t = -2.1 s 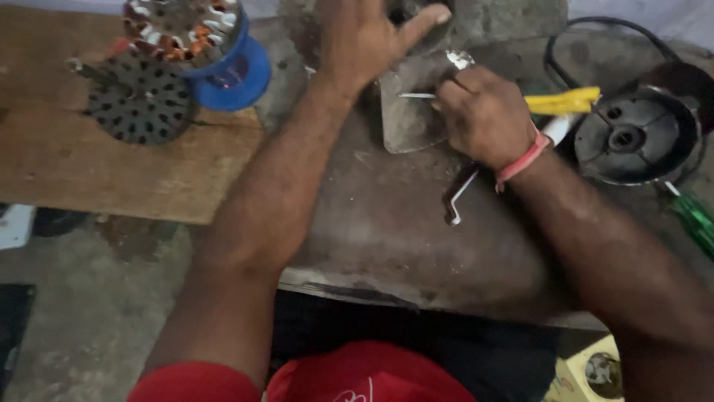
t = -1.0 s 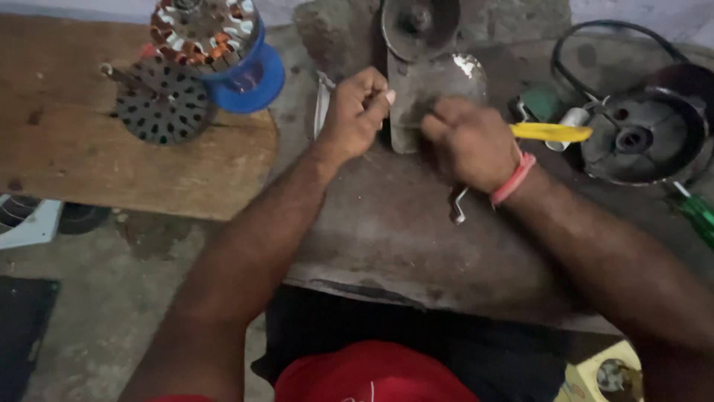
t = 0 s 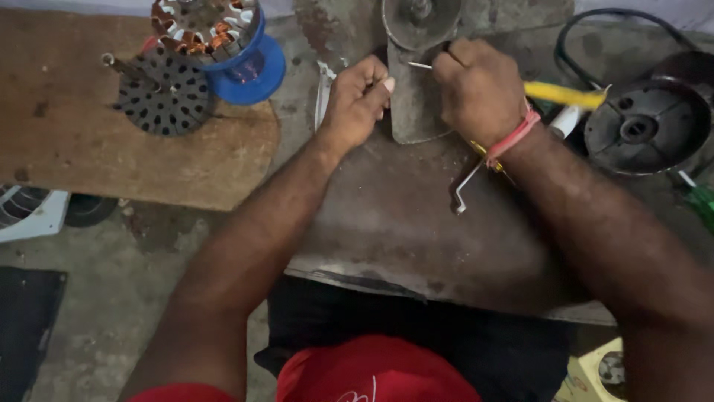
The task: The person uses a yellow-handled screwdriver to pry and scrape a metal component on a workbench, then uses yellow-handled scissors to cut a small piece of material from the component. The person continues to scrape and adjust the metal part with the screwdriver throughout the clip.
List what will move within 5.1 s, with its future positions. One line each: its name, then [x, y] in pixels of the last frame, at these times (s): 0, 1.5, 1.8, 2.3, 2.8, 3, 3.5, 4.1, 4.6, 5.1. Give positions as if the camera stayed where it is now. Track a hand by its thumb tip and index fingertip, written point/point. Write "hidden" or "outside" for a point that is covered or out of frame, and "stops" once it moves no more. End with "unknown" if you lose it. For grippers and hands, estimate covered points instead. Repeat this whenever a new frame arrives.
yellow-handled scissors: [530, 89] [513, 110] [515, 118] [521, 109] [525, 98] [520, 113] [546, 101] [549, 95] [521, 115] [535, 111]
right hand: [444, 99]/[445, 92] [423, 110]/[431, 107] [432, 110]/[435, 109] [441, 117]/[442, 114] [443, 106]/[444, 103] [441, 123]/[439, 119] [456, 113]/[451, 92] [452, 115]/[451, 85] [441, 111]/[441, 99] [444, 109]/[443, 94]

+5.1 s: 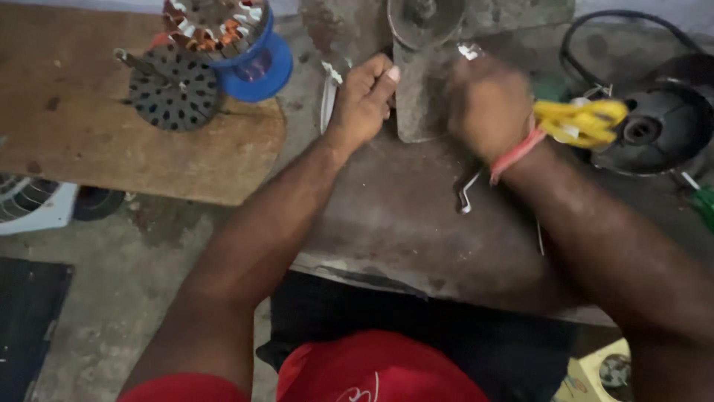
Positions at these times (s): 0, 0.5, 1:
yellow-handled scissors: [540, 113] [514, 115] [560, 102]
left hand: [396, 71]/[393, 90] [399, 74]/[395, 94] [396, 32]/[381, 58]
right hand: [450, 110]/[448, 95] [432, 117]/[434, 112] [466, 94]/[471, 86]

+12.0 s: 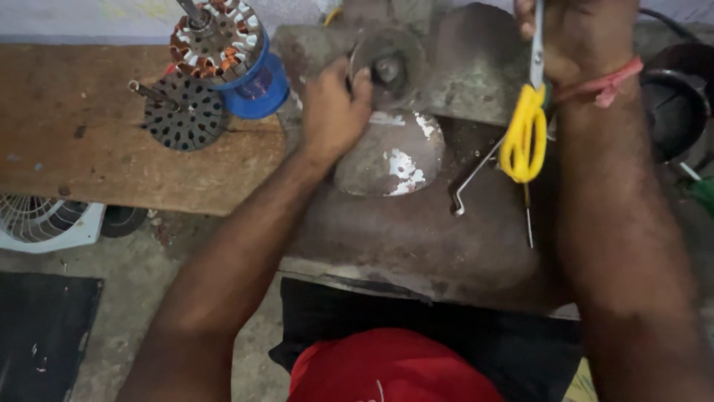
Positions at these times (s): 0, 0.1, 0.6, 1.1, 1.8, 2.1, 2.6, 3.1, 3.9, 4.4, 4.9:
yellow-handled scissors: [532, 95] [534, 104] [519, 121] [547, 124] [364, 62] [279, 33] [337, 77] [384, 83] [394, 102] [400, 121] [414, 116]
metal fan blade assembly with hub: [387, 69] [377, 71] [375, 69] [373, 68] [379, 71] [388, 71] [432, 69] [440, 69] [442, 68] [446, 68] [450, 66]
left hand: [366, 71]/[358, 76] [357, 74]/[353, 76] [501, 106]/[489, 77] [546, 126]/[571, 59] unknown
right hand: outside outside outside outside outside [491, 22]/[498, 1] [483, 63]/[491, 35] [480, 60]/[485, 42] [483, 60]/[487, 43] [483, 60]/[489, 43] [485, 61]/[493, 46]

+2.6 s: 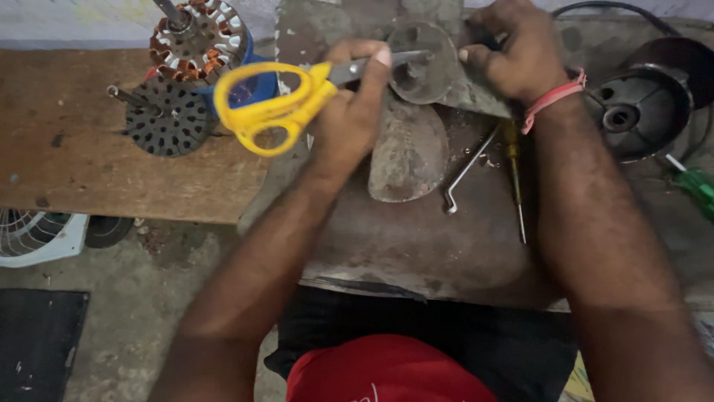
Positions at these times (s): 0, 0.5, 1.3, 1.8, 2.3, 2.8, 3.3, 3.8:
yellow-handled scissors: [324, 78] [373, 83] [387, 102] [393, 121] [408, 115] [356, 109] [378, 111] [384, 100]
metal fan blade assembly with hub: [422, 65] [430, 65] [432, 64] [436, 63] stops
left hand: [383, 58]/[380, 53] [416, 56]/[408, 55] [417, 73]/[400, 67] [431, 85]/[419, 78] [436, 95]/[423, 87] [405, 57]/[401, 48] [429, 78]/[425, 67] [426, 74]/[431, 66]

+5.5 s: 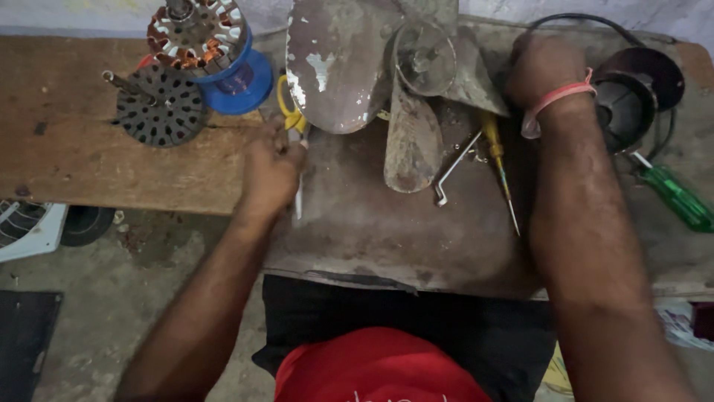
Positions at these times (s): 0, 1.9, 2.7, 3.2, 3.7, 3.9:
yellow-handled scissors: [296, 132] [275, 69] stops
metal fan blade assembly with hub: [424, 60] [427, 48] [419, 28] [399, 39] [372, 15] [370, 19]
left hand: [302, 142]/[290, 120] [352, 11]/outside [325, 33]/[359, 34] [347, 20]/[357, 9] outside outside
right hand: [516, 71]/[521, 62] [445, 44]/[446, 19] outside [443, 35]/[459, 9] [412, 19]/outside [403, 16]/[404, 6]

